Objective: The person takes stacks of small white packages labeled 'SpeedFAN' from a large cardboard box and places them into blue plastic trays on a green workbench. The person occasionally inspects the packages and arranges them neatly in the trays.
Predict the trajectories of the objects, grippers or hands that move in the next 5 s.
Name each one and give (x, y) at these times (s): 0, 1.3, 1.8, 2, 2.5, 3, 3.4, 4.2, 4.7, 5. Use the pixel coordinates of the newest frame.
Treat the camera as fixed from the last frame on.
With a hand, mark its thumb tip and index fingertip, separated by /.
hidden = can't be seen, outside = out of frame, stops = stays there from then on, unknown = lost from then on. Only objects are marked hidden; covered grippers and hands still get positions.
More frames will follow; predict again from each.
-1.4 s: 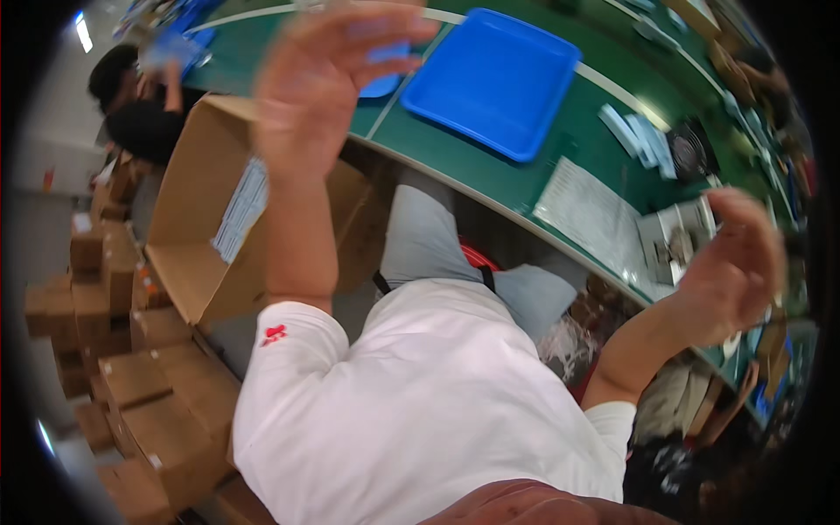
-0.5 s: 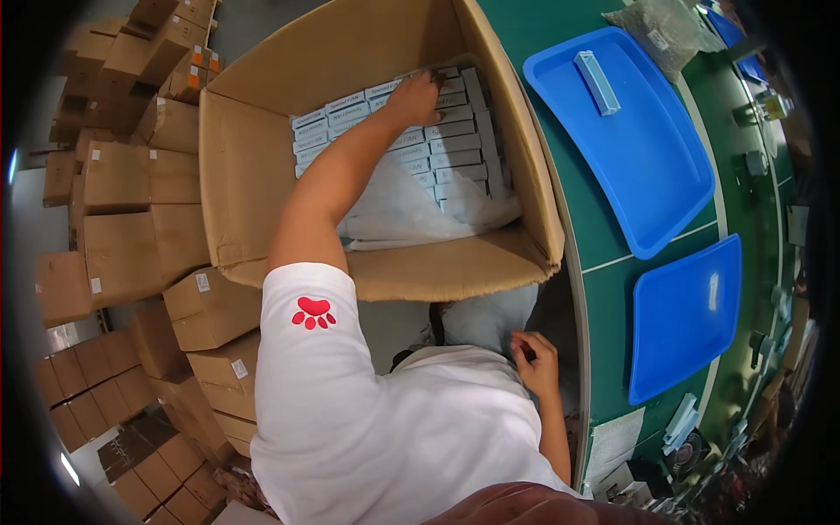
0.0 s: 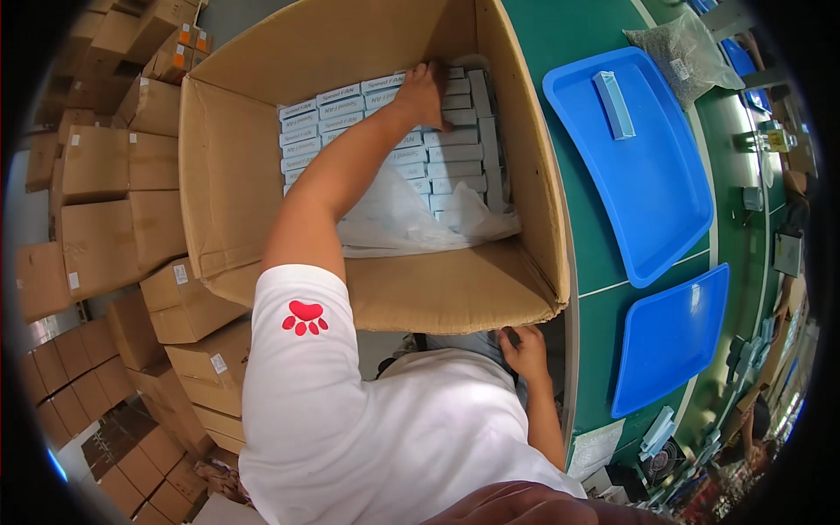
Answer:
stack of four pale blue SpeedFAN cases: (446, 98) (409, 120) (445, 376) (582, 451) (683, 335) (692, 301) (703, 311) stops
left hand: (443, 130)/(435, 78) (407, 167)/(426, 39) (220, 411)/(550, 142) outside/(691, 253) (649, 330)/(717, 327) (671, 295)/(712, 300) (691, 294)/(750, 304) (443, 191)/(459, 135) (442, 191)/(450, 141) (461, 183)/(473, 124)
right hand: (499, 334)/(502, 322) (493, 336)/(495, 324) (494, 360)/(498, 349) (496, 367)/(500, 355) (496, 371)/(502, 360) (509, 375)/(517, 364) (504, 369)/(509, 356) (472, 344)/(462, 323) (474, 340)/(467, 323) (480, 334)/(477, 316)

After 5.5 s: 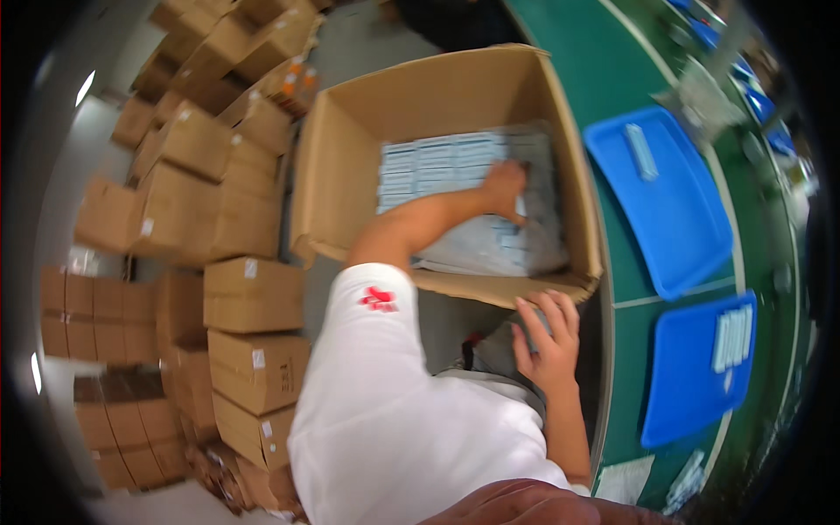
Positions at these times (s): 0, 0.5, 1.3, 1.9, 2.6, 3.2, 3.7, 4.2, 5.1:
stack of four pale blue SpeedFAN cases: (516, 190) (465, 164) (645, 353) (655, 379) (640, 427) (672, 375) (687, 348) (691, 346) (694, 346)
left hand: (518, 223)/(516, 181) (388, 165)/(510, 110) (605, 391)/(704, 326) (609, 412)/(716, 369) (621, 435)/(649, 468) (645, 384)/(712, 385) (663, 341)/(710, 356) (658, 360)/(712, 359) (525, 266)/(536, 248)
right hand: (523, 328)/(522, 304) (522, 322)/(521, 301) (685, 401)/(671, 316) (675, 424)/(682, 351) (631, 505)/(685, 443) (675, 394)/(689, 371) (697, 369)/(704, 379) (705, 344)/(714, 358) (534, 313)/(532, 293)

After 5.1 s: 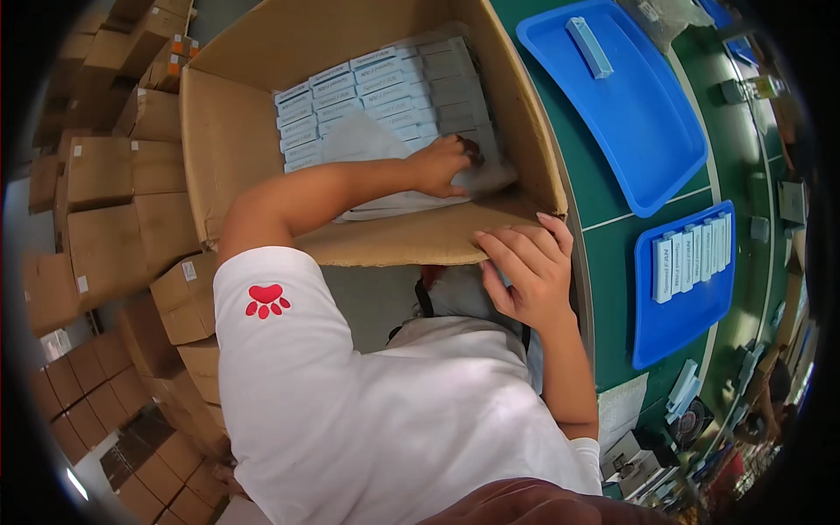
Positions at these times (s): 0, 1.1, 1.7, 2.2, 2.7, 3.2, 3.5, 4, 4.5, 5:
pair of pale blue SpeedFAN cases: hidden (459, 157) (398, 149) (561, 215) (655, 311) (662, 363) (642, 398) (653, 353) (720, 302) (721, 290)
translucent white packing sheet: (394, 177) (440, 187) stops
left hand: (466, 189)/(475, 166) (454, 179)/(461, 139) (408, 175)/(418, 143) (578, 237)/(571, 143) (646, 251)/(661, 252) (634, 353)/(673, 335) (602, 371)/(622, 416) (621, 348)/(662, 299) (578, 313)/(604, 295) (511, 183)/(521, 129)
right hand: (490, 259)/(483, 238) (485, 251)/(478, 233) (483, 249)/(478, 230) (539, 274)/(560, 217) (631, 305)/(656, 289) (615, 338)/(634, 317) (616, 358)/(642, 350) (613, 339)/(636, 319) (707, 298)/(717, 298) (723, 271)/(732, 272)

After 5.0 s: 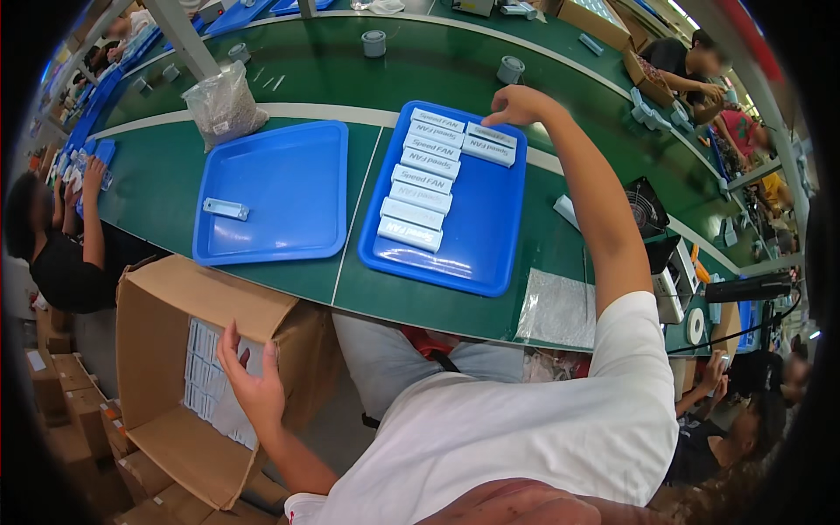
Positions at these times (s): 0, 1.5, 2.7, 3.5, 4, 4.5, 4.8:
stack of four pale blue SpeedFAN cases: (433, 142) (433, 142) (433, 142) (433, 142) (433, 142) (433, 142) (362, 124)
stack of four pale blue SpeedFAN cases: (416, 207) (416, 207) (416, 207) (416, 207) (416, 207) (416, 207) (355, 150)
single pale blue SpeedFAN case: (226, 209) (226, 209) (234, 197) (486, 166) (324, 150) stops
round pale blue fan head: (511, 70) (540, 222) (559, 247) stops
lighter blue plastic tray: (273, 193) (273, 193) (273, 193) (273, 193) (262, 184) (212, 148) (244, 191)
darker blue plastic tray: (446, 197) (446, 197) (446, 197) (446, 197) (445, 198) (392, 184) (356, 165)
left hand: (264, 347)/(232, 323) (278, 334)/(240, 308) (307, 344)/(257, 314) (325, 289)/(313, 252) (306, 217)/(291, 209) (247, 266)/(228, 265) (291, 317)/(304, 307)
right hand: (487, 128)/(500, 111) (540, 242)/(533, 199) (248, 210)/(236, 199) (494, 161)/(481, 147) (479, 271)/(487, 233) (435, 253)/(419, 218) (340, 242)/(328, 214)

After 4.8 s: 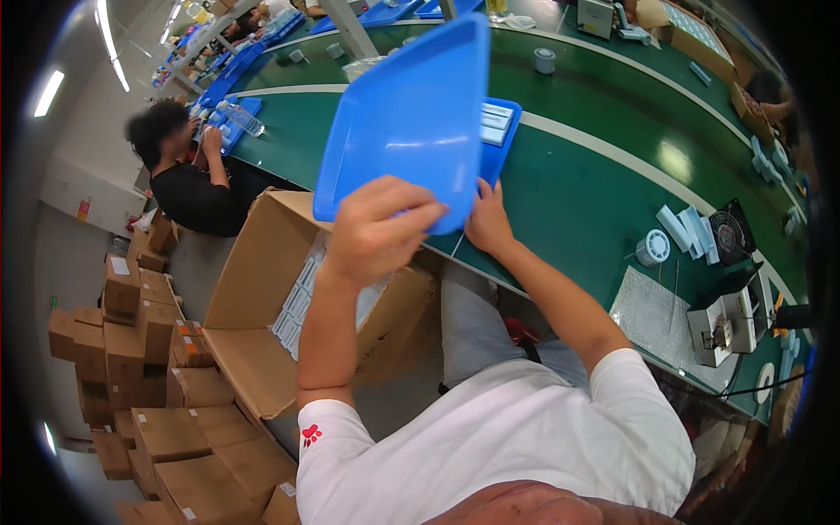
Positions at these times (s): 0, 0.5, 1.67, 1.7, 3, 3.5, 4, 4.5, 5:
stack of four pale blue SpeedFAN cases: (496, 117) (424, 120) stops
stack of four pale blue SpeedFAN cases: (490, 135) (401, 168) stops
lighter blue plastic tray: (407, 129) (571, 167) stops
darker blue plastic tray: (488, 151) (436, 161) stops
translucent white packing sheet: (367, 302) (367, 302) (367, 302) (367, 302) (336, 335) (348, 334) (360, 325) (348, 309) (348, 309)
left hand: (424, 224)/(439, 209) (556, 250)/(566, 248) (613, 239)/(615, 232) (614, 238)/(615, 231) (408, 321)/(399, 299) (364, 339)/(376, 333) (418, 269)/(412, 281) (379, 259)/(369, 269) (379, 262)/(368, 270)
right hand: (466, 212)/(459, 186) (559, 289)/(557, 273) (653, 264)/(669, 240) (654, 264)/(670, 241) (394, 336)/(368, 317) (396, 334)/(375, 320) stops

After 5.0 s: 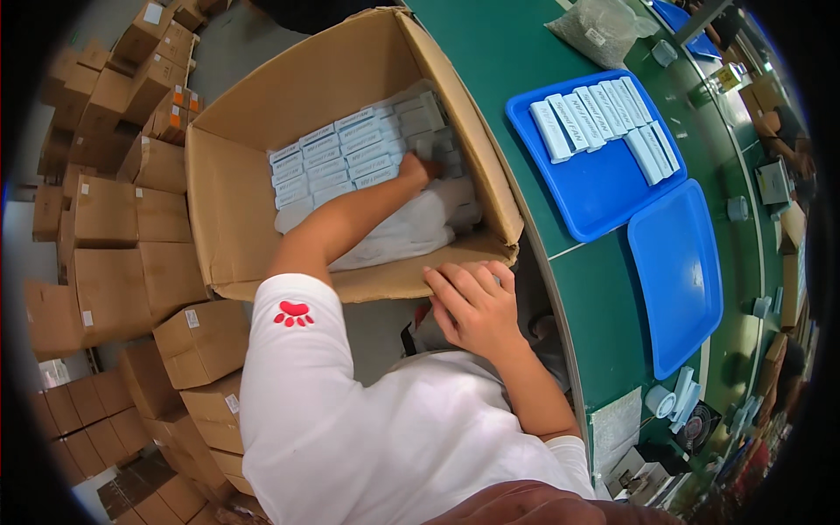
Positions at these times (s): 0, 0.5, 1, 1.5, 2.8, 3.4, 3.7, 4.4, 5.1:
bunch of three pale blue SpeedFAN cases: hidden hidden hidden (347, 97) (761, 331) (758, 359) (756, 362) (756, 368) (764, 348)
left hand: (439, 163)/(419, 160) (428, 108)/(425, 110) (395, 88)/(410, 97) (349, 89)/(357, 89) (765, 310)/(774, 281) (762, 365)/(784, 323) (766, 356)/(782, 302) (755, 382)/(766, 353) (767, 356)/(771, 337)
right hand: (442, 298)/(431, 271) (436, 300)/(429, 275) (411, 291)/(412, 272) (412, 292)/(409, 272) (752, 372)/(767, 355) (749, 361)/(761, 363) (746, 367)/(762, 366) (749, 372)/(766, 364) (759, 374)/(772, 360)

